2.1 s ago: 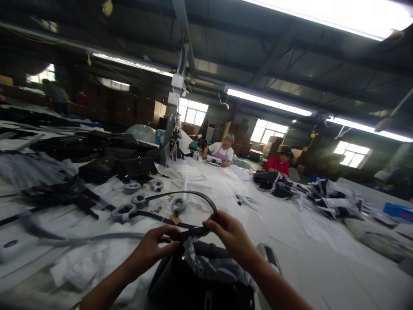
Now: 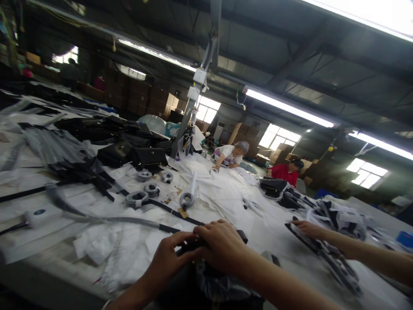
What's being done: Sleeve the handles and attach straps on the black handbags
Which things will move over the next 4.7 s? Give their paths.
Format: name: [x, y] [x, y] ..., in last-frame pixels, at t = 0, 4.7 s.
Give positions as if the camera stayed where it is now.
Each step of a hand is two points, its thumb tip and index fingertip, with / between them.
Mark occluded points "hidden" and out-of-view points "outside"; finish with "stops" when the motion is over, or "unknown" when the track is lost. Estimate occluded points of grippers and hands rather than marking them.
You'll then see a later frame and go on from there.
black handbag: [210, 288] [215, 252]
black handle strap with plastic sleeve: [210, 276] [197, 240]
left hand: [196, 253]/[198, 240] [217, 195]/[216, 197]
right hand: [194, 253]/[195, 238] [210, 261]/[205, 237]

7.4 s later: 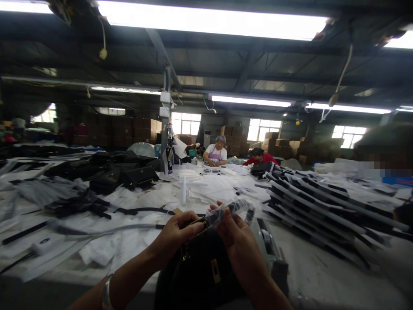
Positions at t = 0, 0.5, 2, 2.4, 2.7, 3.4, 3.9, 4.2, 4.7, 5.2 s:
black handbag: [201, 274] [198, 277] [209, 265] [213, 265] [215, 269] [220, 267] [220, 270] [218, 270] [214, 273] [206, 275]
black handle strap with plastic sleeve: [226, 209] [228, 214] [223, 197] [226, 198] [225, 198] [228, 195] [228, 195] [227, 195] [225, 198] [225, 200]
left hand: [205, 223]/[197, 230] [206, 231]/[196, 237] [209, 204]/[209, 224] [218, 199]/[216, 215] [218, 208]/[212, 219] [212, 212]/[212, 225] [208, 220]/[211, 217] [202, 230]/[205, 222] [191, 216]/[199, 211] [195, 241]/[199, 237]
right hand: [227, 208]/[219, 204] [224, 216]/[219, 217] [196, 229]/[188, 219] [201, 225]/[188, 229] [202, 223]/[188, 230] [210, 222]/[196, 222] [194, 237]/[185, 241] [188, 246]/[184, 236] [183, 251]/[181, 252] [189, 245]/[185, 245]

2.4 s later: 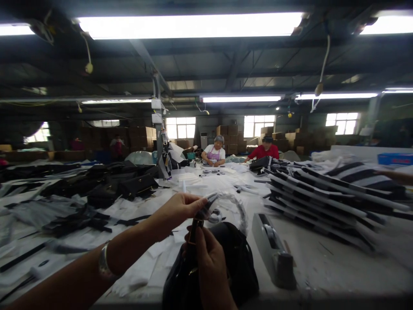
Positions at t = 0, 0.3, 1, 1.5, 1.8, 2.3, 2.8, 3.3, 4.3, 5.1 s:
black handbag: [213, 267] [215, 271] [220, 269] [221, 271] [220, 272] [216, 275] [209, 278] [200, 282] [205, 269] [208, 263]
black handle strap with plastic sleeve: [221, 197] [220, 198] [224, 194] [223, 194] [222, 194] [221, 198] [222, 199] [214, 217] [217, 200] [222, 203]
left hand: [213, 199]/[212, 216] [213, 209]/[209, 220] [208, 213]/[210, 227] [205, 222]/[209, 218] [200, 233]/[203, 224] [187, 220]/[197, 214] [194, 244]/[199, 241] [169, 272]/[171, 266] [183, 251]/[187, 248] [187, 249]/[188, 245]
right hand: [198, 228]/[187, 234] [200, 225]/[187, 235] [208, 224]/[194, 225] [192, 241]/[184, 246] [187, 251]/[183, 241] [183, 256]/[181, 258] [189, 249]/[186, 251] [185, 272]/[189, 270] [189, 259]/[187, 250] [190, 248]/[188, 246]

